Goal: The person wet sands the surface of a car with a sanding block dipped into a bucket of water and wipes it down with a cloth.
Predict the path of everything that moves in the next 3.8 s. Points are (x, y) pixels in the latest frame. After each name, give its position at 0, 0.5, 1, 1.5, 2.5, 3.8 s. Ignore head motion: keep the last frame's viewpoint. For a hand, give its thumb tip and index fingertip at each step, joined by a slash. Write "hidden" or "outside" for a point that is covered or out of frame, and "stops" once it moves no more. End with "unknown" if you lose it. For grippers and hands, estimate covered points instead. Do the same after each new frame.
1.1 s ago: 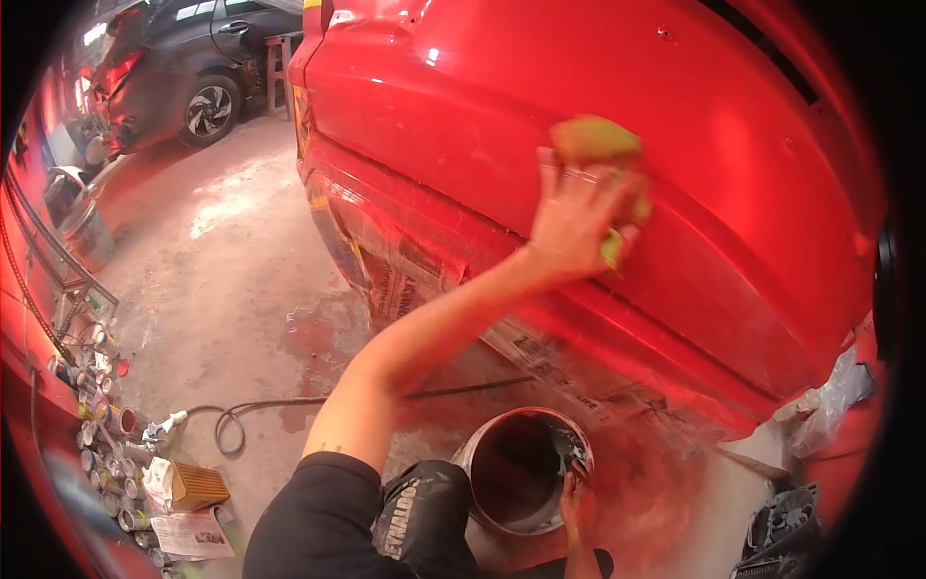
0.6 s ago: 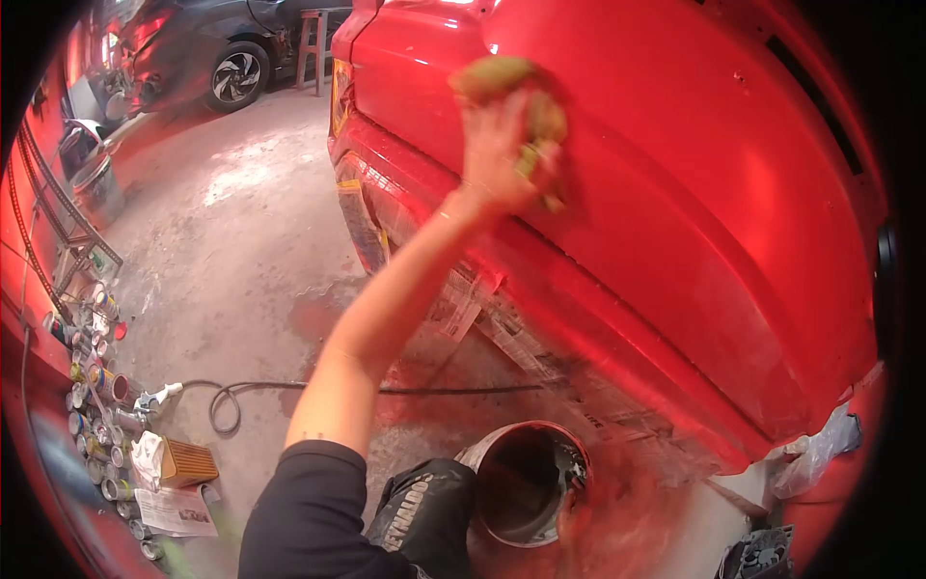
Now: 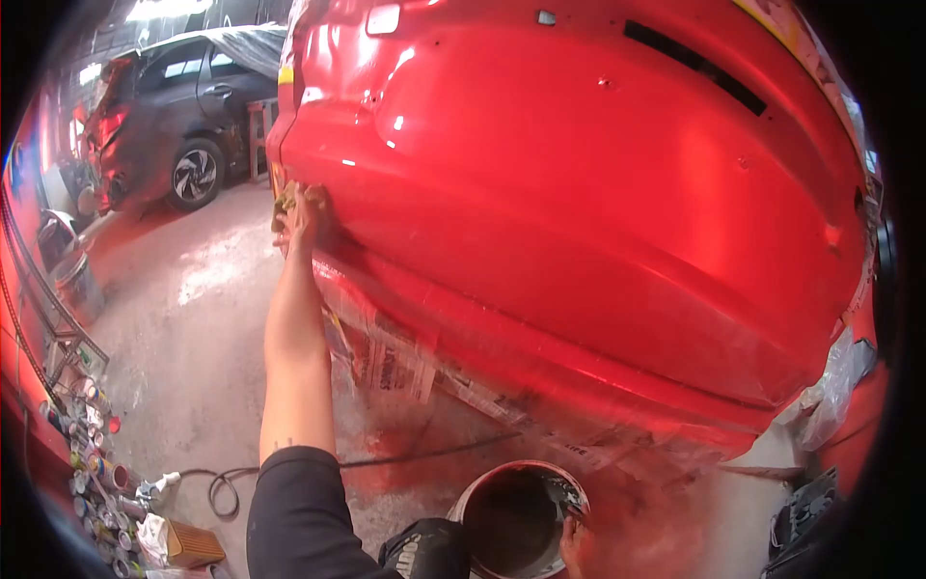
yellow cloth: (287, 214) (335, 228) (501, 306) (693, 399) (586, 493) (570, 497)
left hand: (306, 181)/(297, 191) (358, 205)/(325, 221) (557, 292)/(486, 290) (718, 404)/(693, 378) (601, 487)/(606, 469) (580, 489)/(587, 490)
right hand: (568, 520)/(574, 508) (567, 520)/(568, 514) (564, 522)/(566, 517) (564, 524)/(568, 514) (586, 517)/(628, 485) (597, 530)/(605, 507)

